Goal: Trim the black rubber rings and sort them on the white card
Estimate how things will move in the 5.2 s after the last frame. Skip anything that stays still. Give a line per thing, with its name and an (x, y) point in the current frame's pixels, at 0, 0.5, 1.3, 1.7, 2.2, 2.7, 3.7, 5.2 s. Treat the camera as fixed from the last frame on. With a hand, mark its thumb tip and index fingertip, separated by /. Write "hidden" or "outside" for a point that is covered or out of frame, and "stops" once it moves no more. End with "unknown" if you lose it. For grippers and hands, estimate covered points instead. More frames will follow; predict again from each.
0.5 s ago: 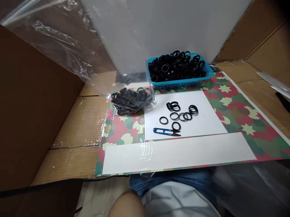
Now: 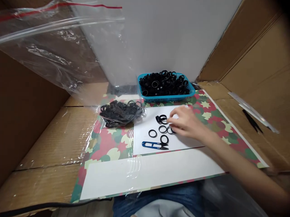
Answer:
black rubber ring: (153, 133) (153, 133) (154, 135) (161, 134) (163, 129) (161, 134) (157, 145) (175, 119)
right hand: (169, 126)/(166, 124) (169, 131)/(166, 134) (169, 129)/(166, 129) (166, 131)/(165, 134) (166, 129)/(164, 132) (162, 131)/(159, 137) (160, 140)/(161, 146) (170, 123)/(172, 115)

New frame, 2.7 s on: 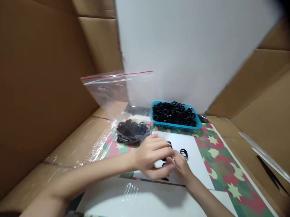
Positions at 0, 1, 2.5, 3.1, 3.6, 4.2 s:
blue thread snips: hidden hidden (165, 171) (152, 152) (154, 155) (155, 155)
black rubber ring: (168, 158) (162, 169) (184, 146) (171, 160) (171, 163) (171, 163)
left hand: (176, 163)/(178, 159) (157, 161)/(157, 168) (164, 173)/(163, 170) (157, 154)/(157, 155) (158, 158)/(157, 156) (159, 158)/(157, 157)
right hand: (170, 156)/(166, 162) (167, 164)/(167, 171) (179, 150)/(181, 142) (166, 162)/(167, 153) stops

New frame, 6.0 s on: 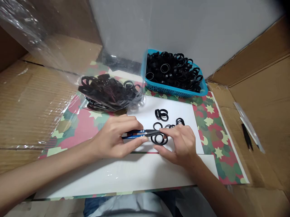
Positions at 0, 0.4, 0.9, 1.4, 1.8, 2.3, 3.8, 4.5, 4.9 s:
blue thread snips: (139, 134) (137, 131) (137, 130) (143, 149) (141, 147) stops
black rubber ring: (159, 139) (159, 138) (162, 137) (172, 118) (148, 129) (147, 132) (143, 124) stops
black rubber ring: (159, 139) (159, 139) (159, 139) (159, 139) (159, 139) (159, 139) (147, 136) (142, 121) (143, 122)
left hand: (145, 137)/(142, 134) (144, 135)/(139, 133) (143, 133)/(139, 133) (144, 153)/(141, 149) (144, 140)/(143, 134) (144, 146)/(145, 136) (148, 144)/(150, 130) (145, 129)/(144, 118) (144, 127)/(144, 118)
right hand: (155, 143)/(161, 132) (155, 143)/(161, 132) (158, 142)/(163, 130) (168, 123)/(169, 114) (158, 128)/(159, 124) (159, 140)/(165, 145) (171, 135)/(180, 147) (179, 129)/(172, 133) (170, 127)/(165, 129)

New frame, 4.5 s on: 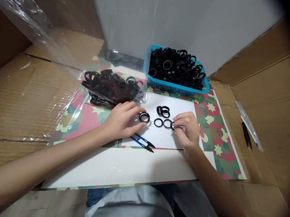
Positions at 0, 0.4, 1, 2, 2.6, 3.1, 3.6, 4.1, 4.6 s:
black rubber ring: (158, 122) (158, 122) (158, 124) (144, 118) hidden hidden hidden hidden hidden
black rubber ring: (168, 124) (168, 124) (168, 124) (167, 126) (156, 131) (147, 132) (145, 125) (143, 118) (144, 118)
left hand: (146, 125)/(146, 114) (146, 123)/(146, 114) (145, 124)/(144, 115) (145, 127)/(144, 112) (150, 136)/(150, 118) (150, 139)/(150, 126) (148, 132)/(147, 121) (145, 122)/(143, 114) (146, 123)/(145, 113)
right hand: (180, 125)/(173, 129) (171, 123)/(166, 125) (164, 127)/(159, 128) (178, 125)/(175, 125) (166, 135)/(163, 136) (176, 129)/(172, 130) (207, 109)/(199, 110) (194, 113)/(192, 116) (181, 127)/(181, 127)

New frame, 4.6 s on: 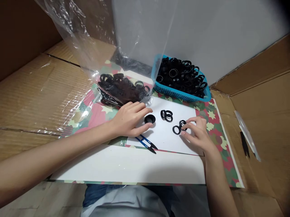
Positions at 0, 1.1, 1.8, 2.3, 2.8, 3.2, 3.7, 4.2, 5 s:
black rubber ring: (176, 130) (163, 141) (153, 117) (152, 118) (152, 118) (152, 118) hidden hidden hidden
black rubber ring: (183, 124) (183, 124) (183, 124) (183, 123) (168, 141) (161, 139) (152, 116) (152, 118) hidden
black rubber ring: (183, 127) (183, 127) (183, 127) (183, 127) (183, 127) (183, 127) (183, 125) (187, 128) (152, 118)
left hand: (152, 124)/(151, 114) (161, 146)/(162, 136) (152, 123)/(151, 113) (152, 124)/(152, 112) (163, 151)/(161, 135) (161, 147)/(160, 133) (153, 123)/(150, 113) (153, 127)/(151, 112) (152, 130)/(150, 113)
right hand: (183, 131)/(183, 131) (170, 144)/(167, 149) (196, 121)/(195, 119) (188, 124)/(188, 126) (172, 136)/(175, 143) (185, 126)/(186, 130) (188, 126)/(186, 130) (193, 136)/(188, 135) (158, 122)/(155, 125)

